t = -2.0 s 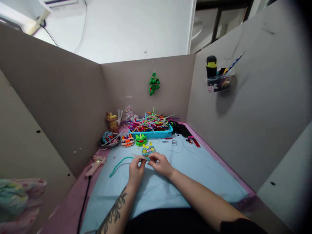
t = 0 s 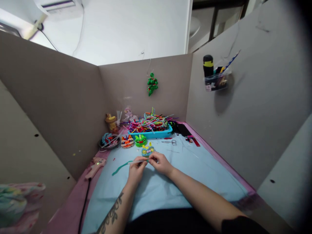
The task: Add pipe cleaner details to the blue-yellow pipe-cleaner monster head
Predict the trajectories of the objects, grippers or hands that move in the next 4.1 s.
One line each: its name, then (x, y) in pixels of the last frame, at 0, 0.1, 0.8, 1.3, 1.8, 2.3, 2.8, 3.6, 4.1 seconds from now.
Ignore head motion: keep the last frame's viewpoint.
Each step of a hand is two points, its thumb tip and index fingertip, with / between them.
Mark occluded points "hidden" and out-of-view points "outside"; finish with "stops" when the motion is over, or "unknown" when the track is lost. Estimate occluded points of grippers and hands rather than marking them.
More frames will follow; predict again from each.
teal pipe cleaner: (127, 163) (127, 163) (127, 163) (126, 166) (126, 168) (125, 168) (126, 170) (126, 176) (125, 176)

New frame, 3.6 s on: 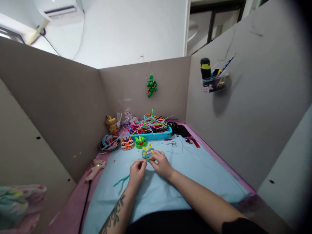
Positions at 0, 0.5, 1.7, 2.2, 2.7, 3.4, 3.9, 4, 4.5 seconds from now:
teal pipe cleaner: (126, 178) (125, 178) (148, 161) stops

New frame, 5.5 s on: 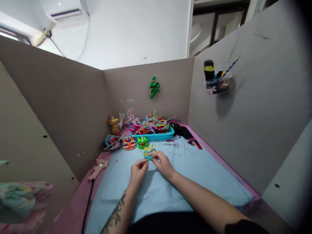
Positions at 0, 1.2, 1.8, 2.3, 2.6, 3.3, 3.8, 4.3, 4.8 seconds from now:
left hand: (149, 163)/(149, 161) (147, 162)/(148, 160) (148, 162)/(148, 162) (147, 160)/(148, 168) (146, 160)/(148, 162) (149, 162)/(146, 160) (147, 161)/(144, 156) (147, 161)/(141, 156) (147, 160)/(138, 158)

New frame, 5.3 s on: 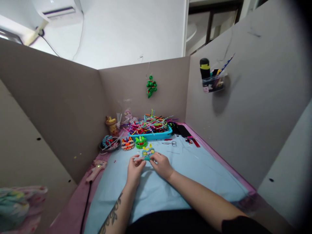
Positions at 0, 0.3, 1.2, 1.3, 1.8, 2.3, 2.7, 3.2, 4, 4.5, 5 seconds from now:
left hand: (146, 161)/(139, 157) (147, 161)/(145, 161) (146, 161)/(145, 159) (146, 162)/(145, 158) (146, 161)/(146, 159) (146, 159)/(146, 162) (144, 159)/(146, 162) (145, 160)/(146, 159) (145, 161)/(145, 160) (143, 160)/(143, 164) (143, 160)/(145, 161)

